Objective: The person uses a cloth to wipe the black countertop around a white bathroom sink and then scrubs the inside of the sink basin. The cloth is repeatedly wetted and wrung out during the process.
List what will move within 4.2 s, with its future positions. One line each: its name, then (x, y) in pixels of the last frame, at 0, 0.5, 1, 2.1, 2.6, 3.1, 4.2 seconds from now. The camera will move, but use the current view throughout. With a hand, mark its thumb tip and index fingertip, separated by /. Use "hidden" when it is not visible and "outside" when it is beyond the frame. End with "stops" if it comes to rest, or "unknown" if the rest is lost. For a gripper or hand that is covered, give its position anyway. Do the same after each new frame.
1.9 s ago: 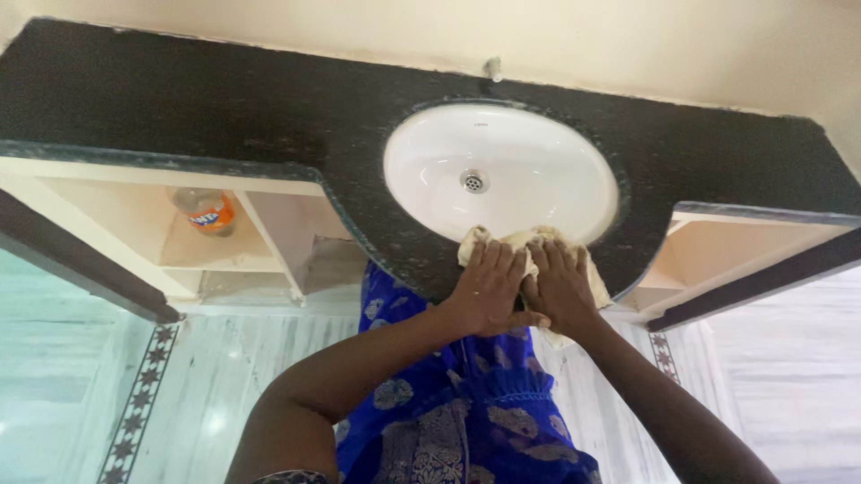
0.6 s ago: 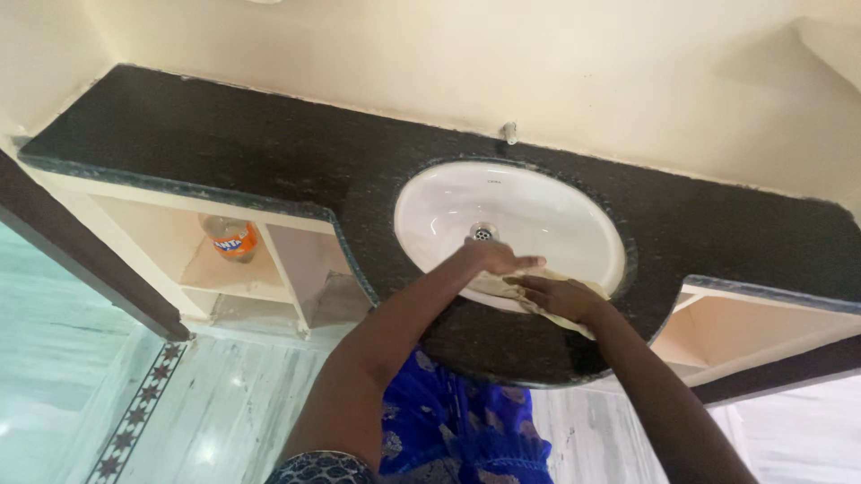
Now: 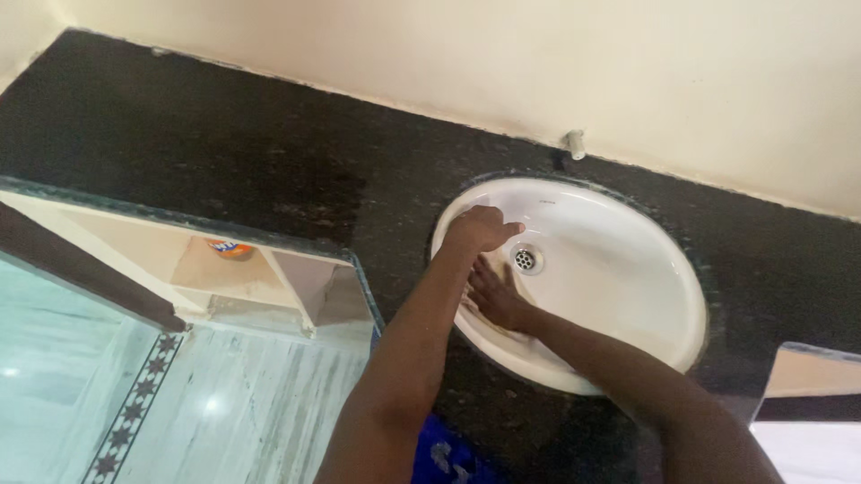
cream cleaning cloth: (499, 292) (608, 293) (571, 291) (526, 344) (519, 353) (655, 253) (621, 248)
left hand: (523, 228)/(495, 228) (535, 224)/(514, 218) (525, 224)/(505, 217) (536, 220)/(497, 242) (497, 222)/(465, 232) (517, 254)/(481, 251) (493, 168)/(483, 171)
right hand: (470, 300)/(465, 271) (598, 318)/(609, 287) (533, 305)/(534, 272) (496, 334)/(496, 310) (499, 339)/(497, 322) (642, 273)/(623, 246) (617, 270)/(611, 229)

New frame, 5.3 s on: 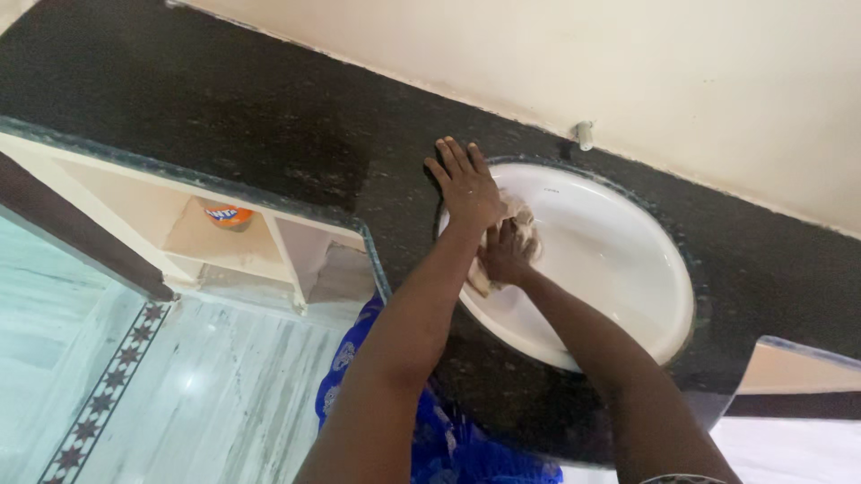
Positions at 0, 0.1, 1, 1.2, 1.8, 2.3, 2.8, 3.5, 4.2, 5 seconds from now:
cream cleaning cloth: (506, 239) (526, 246) (540, 282) (553, 272) (531, 309) (530, 283) (557, 276) (500, 287) (550, 257) (486, 276)
left hand: (504, 198)/(468, 142) (501, 199)/(470, 140) (505, 238)/(496, 232) (503, 244)/(499, 238) (505, 237)/(479, 239) (482, 232)/(470, 230) (498, 237)/(475, 241) (503, 244)/(476, 240) (503, 241)/(477, 233) (509, 235)/(487, 231)
right hand: (467, 248)/(483, 218) (505, 251)/(526, 221) (507, 294)/(510, 260) (523, 269)/(537, 237) (523, 322)/(504, 295) (480, 299)/(473, 257) (510, 278)/(507, 248) (479, 305)/(459, 276) (528, 231)/(510, 219) (487, 278)/(472, 254)

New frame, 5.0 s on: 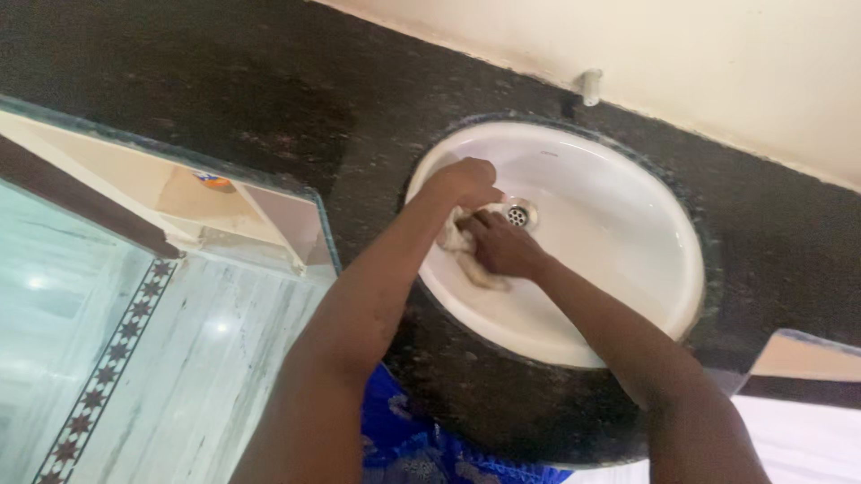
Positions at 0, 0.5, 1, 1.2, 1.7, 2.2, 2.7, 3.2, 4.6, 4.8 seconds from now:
cream cleaning cloth: (472, 245) (458, 272) (503, 268) (462, 273) (474, 228) (567, 213) (457, 262) (557, 267) (497, 292) (492, 274)
left hand: (500, 200)/(477, 196) (504, 180)/(481, 179) (509, 170)/(488, 170) (510, 173)/(488, 175) (516, 168)/(503, 164) (499, 162)/(492, 158) (505, 159)/(492, 156) (512, 169)/(494, 157) (504, 167)/(483, 163) (511, 171)/(497, 165)
right hand: (473, 246)/(459, 220) (481, 288)/(453, 259) (526, 291)/(491, 255) (490, 288)/(458, 257) (487, 257)/(467, 219) (563, 243)/(571, 208) (459, 275)/(458, 258) (527, 296)/(552, 254) (513, 303)/(500, 284) (505, 293)/(497, 262)

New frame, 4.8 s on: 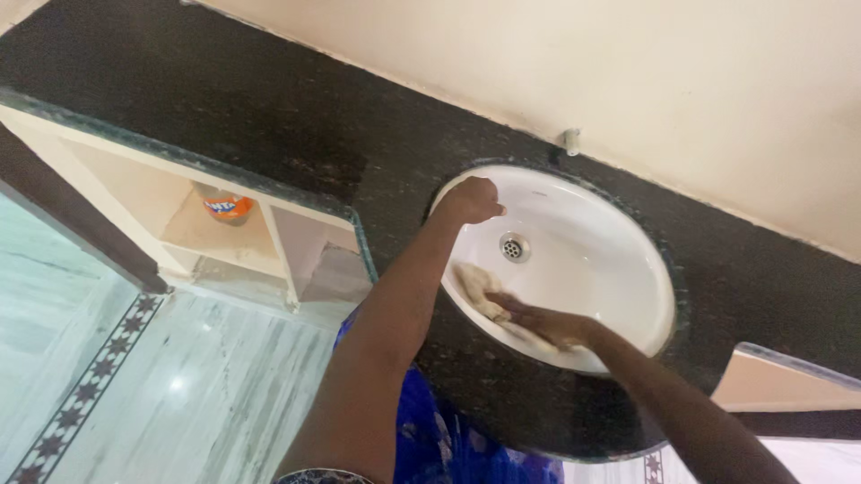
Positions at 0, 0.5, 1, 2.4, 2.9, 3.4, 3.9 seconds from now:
cream cleaning cloth: (491, 302) (536, 298) (576, 294) (524, 266) (542, 257) (467, 299) (509, 275)
left hand: (503, 214)/(490, 210) (506, 229)/(493, 219) (500, 220)/(482, 212) (502, 229)/(487, 217) (502, 231)/(481, 232) (504, 235)/(479, 235) (504, 235)/(490, 222)
right hand: (505, 318)/(494, 293) (435, 275)/(436, 253) (538, 320)/(553, 292) (481, 267)/(479, 238) (526, 274)/(527, 245) (471, 294)/(466, 272) (474, 288)/(463, 262)

